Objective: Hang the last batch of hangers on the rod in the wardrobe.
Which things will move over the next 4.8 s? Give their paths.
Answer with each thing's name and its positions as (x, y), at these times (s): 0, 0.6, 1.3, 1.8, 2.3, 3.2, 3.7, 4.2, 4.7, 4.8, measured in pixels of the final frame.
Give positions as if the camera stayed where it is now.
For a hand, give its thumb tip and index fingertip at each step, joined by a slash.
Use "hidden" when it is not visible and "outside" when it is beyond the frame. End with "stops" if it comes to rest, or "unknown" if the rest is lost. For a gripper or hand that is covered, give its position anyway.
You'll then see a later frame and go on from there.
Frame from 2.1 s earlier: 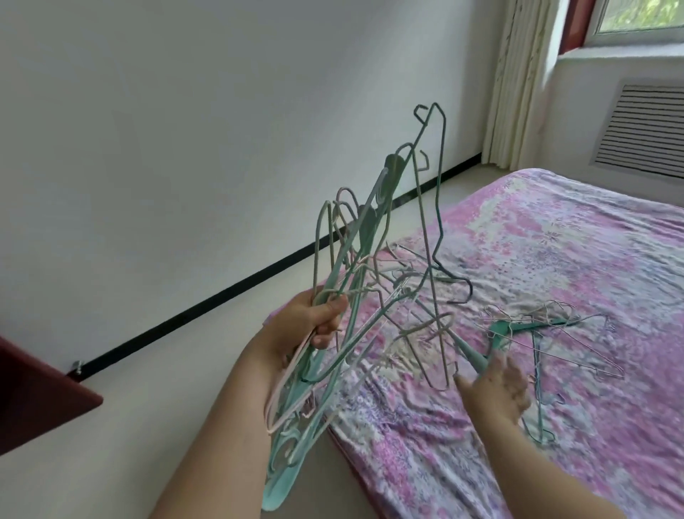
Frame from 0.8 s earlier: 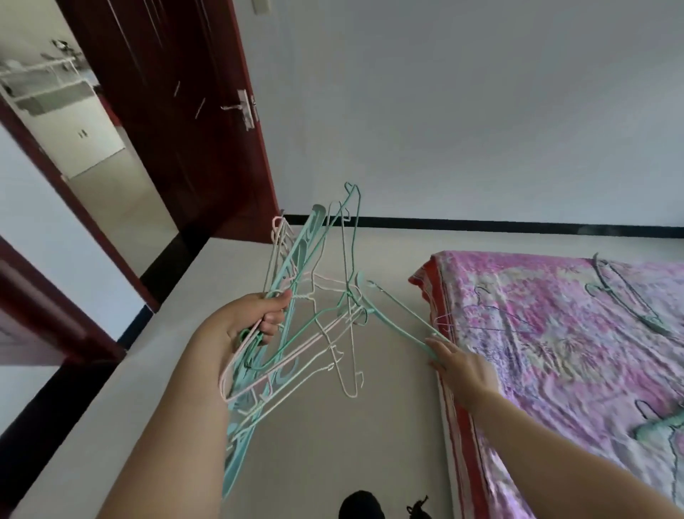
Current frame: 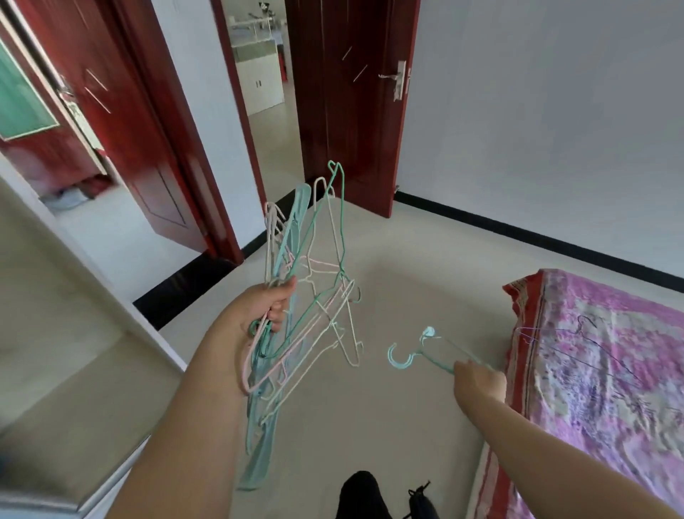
bunch of hangers: (291, 316) (114, 352) (9, 410) outside outside outside outside outside outside outside
wide teal plastic hanger: (438, 353) (222, 290) (128, 309) (128, 333) (42, 343) outside outside outside stops
green wire hanger: (321, 257) (140, 292) (30, 345) (17, 397) outside outside outside outside outside outside
left hand: (300, 277)/(278, 298) (143, 307)/(132, 319) (37, 359)/(37, 370) (24, 405)/outside outside outside outside outside outside outside
right hand: (468, 375)/(458, 373) (270, 348)/(269, 339) (203, 363)/(188, 346) (212, 373)/(196, 358) (122, 354)/(124, 347) outside outside outside outside outside

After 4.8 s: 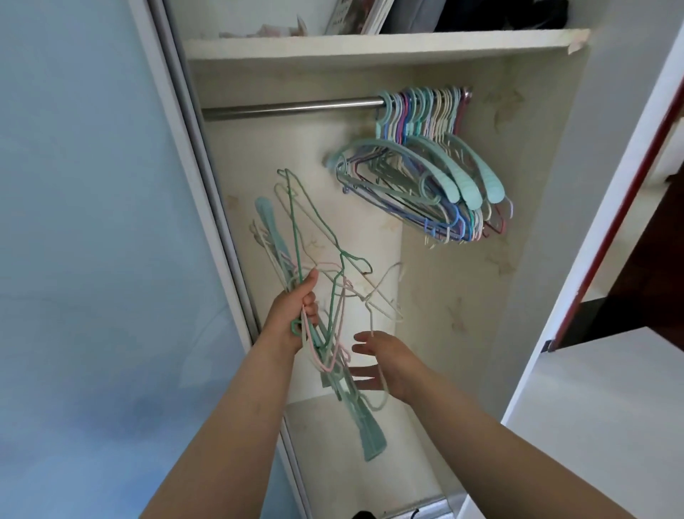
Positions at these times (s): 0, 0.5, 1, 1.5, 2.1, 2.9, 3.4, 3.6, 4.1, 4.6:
bunch of hangers: (315, 321) (329, 328) (349, 344) (326, 346) (335, 371) (322, 371) (326, 367) (324, 354) (318, 330) (318, 324)
cream wire hanger: (372, 321) (396, 323) (427, 325) (434, 351) (393, 352) (432, 330) (366, 267) (367, 224) (354, 163) (383, 176)
green wire hanger: (318, 255) (325, 261) (374, 275) (345, 290) (376, 333) (345, 338) (336, 337) (337, 314) (337, 288) (341, 283)
left hand: (320, 270)/(311, 286) (330, 284)/(323, 298) (361, 299)/(354, 313) (345, 303)/(342, 312) (356, 341)/(355, 349) (336, 327)/(330, 336) (329, 316)/(327, 323) (331, 301)/(326, 314) (340, 276)/(328, 293) (331, 272)/(322, 295)
right hand: (362, 340)/(352, 340) (402, 353)/(390, 348) (431, 339)/(422, 334) (434, 375)/(425, 374) (426, 354)/(430, 342) (479, 376)/(479, 402) (447, 329)/(440, 338) (435, 285)/(432, 293) (403, 190)/(416, 185) (411, 221)/(430, 198)

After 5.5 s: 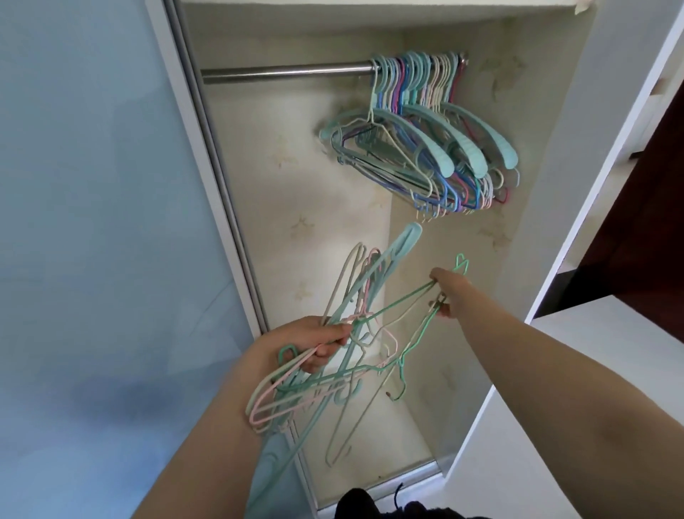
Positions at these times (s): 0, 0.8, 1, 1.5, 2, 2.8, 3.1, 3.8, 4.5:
bunch of hangers: (326, 353) (333, 370) (333, 373) (341, 371) (338, 371) (323, 357) (317, 336) (329, 309) (347, 354)
green wire hanger: (390, 337) (433, 332) (439, 336) (476, 360) (528, 382) (452, 232) (431, 120) (441, 142) (456, 149)
pale wire hanger: (369, 385) (372, 372) (367, 369) (391, 354) (380, 351) (347, 319) (342, 304) (380, 277) (408, 344)
pink wire hanger: hidden hidden hidden hidden hidden hidden hidden (332, 308) (349, 360)
wide teal plastic hanger: hidden hidden hidden hidden hidden hidden hidden (370, 368) (356, 412)
left hand: (349, 323)/(342, 343) (361, 346)/(349, 353) (360, 346)/(353, 353) (363, 356)/(355, 354) (353, 337)/(345, 344) (323, 299)/(320, 319) (304, 268)/(315, 291) (310, 251)/(317, 275) (360, 328)/(349, 330)
right hand: (424, 275)/(434, 282) (490, 251)/(514, 256) (498, 257)/(524, 257) (484, 261)/(511, 258) (429, 315)/(422, 320) (412, 250)/(391, 250) (406, 187)/(385, 183) (430, 198)/(426, 174) (416, 288)/(427, 287)

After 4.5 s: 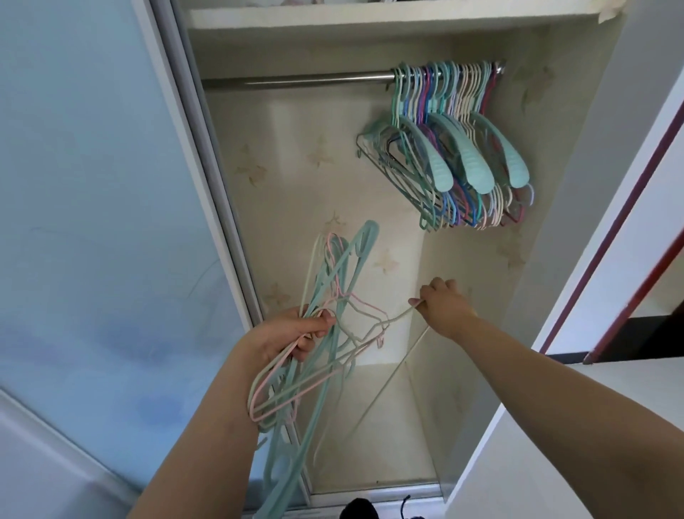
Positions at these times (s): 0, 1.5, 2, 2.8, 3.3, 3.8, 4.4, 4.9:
bunch of hangers: (315, 342) (308, 335) (301, 295) (310, 301) (334, 306) (328, 314) (322, 325) (310, 318)
pale wire hanger: (385, 348) (361, 270) (365, 143) (384, 161) stops
pink wire hanger: (315, 348) (313, 335) (303, 300) (314, 289) (342, 304) (357, 268) (406, 281) (350, 252)
wide teal plastic hanger: (310, 396) (324, 388) (319, 337) (332, 332) (347, 343) (342, 341) (344, 347) (331, 349)
left hand: (334, 321)/(321, 321) (307, 295)/(316, 300) (297, 262)/(309, 255) (304, 261)/(320, 260) (335, 270)/(346, 266) (326, 281)/(334, 287) (312, 280)/(319, 293) (308, 272)/(316, 279)
right hand: (411, 296)/(428, 298) (407, 280)/(413, 288) (396, 184)/(399, 177) (431, 230)/(451, 207) (329, 329)/(343, 345) (383, 305)/(393, 317) (417, 329)/(441, 320) (367, 291)/(367, 309)

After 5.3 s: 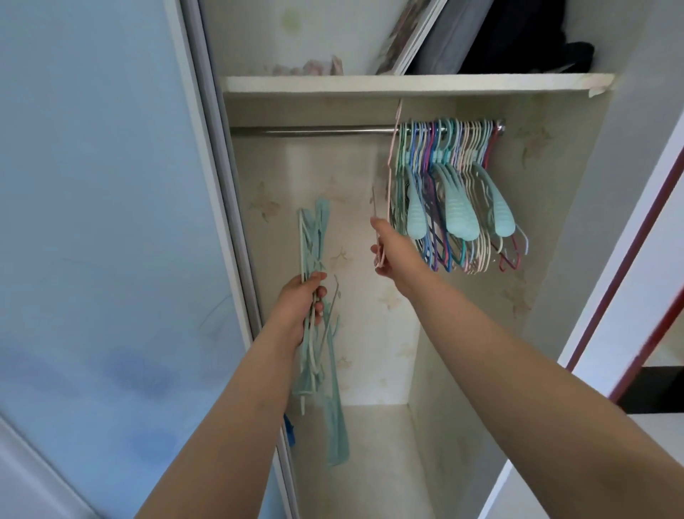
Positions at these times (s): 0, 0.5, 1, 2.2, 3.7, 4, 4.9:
bunch of hangers: (317, 321) (322, 318) (329, 327) (354, 372) (322, 361) (314, 334) (320, 310)
pink wire hanger: (385, 198) (387, 206) (395, 214) stops
beige wire hanger: hidden (334, 313) (337, 343) (411, 333) (383, 353) (370, 258) (392, 206)
wide teal plastic hanger: (330, 353) (334, 339) (342, 354) (375, 391) (333, 372) (322, 350) (336, 326)
wide teal plastic hanger: hidden hidden hidden (340, 366) (315, 339) (307, 313) (312, 285)
left hand: (319, 277)/(326, 277) (323, 273)/(331, 270) (328, 276)/(336, 278) (352, 319)/(371, 334) (317, 313)/(326, 317) (309, 295)/(316, 297) (314, 269)/(319, 270)
right hand: (368, 219)/(370, 240) (389, 211)/(389, 229) (349, 285)/(348, 321) (401, 377)/(424, 358) (388, 380)/(387, 388) (376, 283)/(371, 294) (391, 226)/(389, 247)

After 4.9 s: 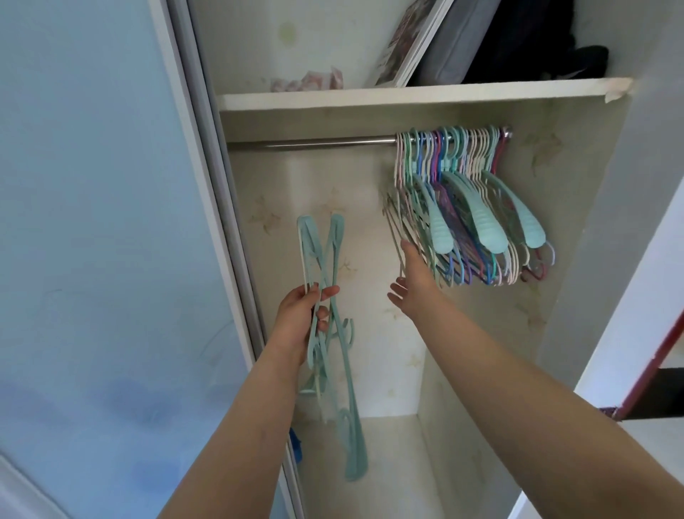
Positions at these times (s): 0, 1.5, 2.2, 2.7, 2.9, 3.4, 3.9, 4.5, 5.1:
bunch of hangers: (326, 332) (312, 383) (326, 358) (304, 344) (303, 338) (305, 301) (312, 298) (308, 331) (318, 371)
wide teal plastic hanger: (344, 348) (423, 433) (396, 423) (389, 413) (371, 352) (372, 198) (393, 205) (394, 220) (394, 220)
wide teal plastic hanger: (317, 305) (315, 377) (326, 352) (310, 339) (305, 335) (311, 296) (317, 293) (325, 294) (384, 288)
left hand: (319, 289)/(324, 289) (327, 354)/(325, 365) (343, 340)/(327, 353) (305, 322)/(312, 320) (298, 316)/(306, 310) (301, 277)/(311, 270) (306, 277)/(317, 266) (306, 290)/(318, 281) (305, 335)/(313, 326)
right hand: (397, 241)/(396, 261) (418, 426)/(409, 428) (404, 432)/(433, 447) (409, 413)/(408, 432) (387, 350)/(388, 367) (380, 197)/(376, 202) (396, 193)/(394, 206) (350, 349)/(342, 372) (369, 380)/(359, 385)

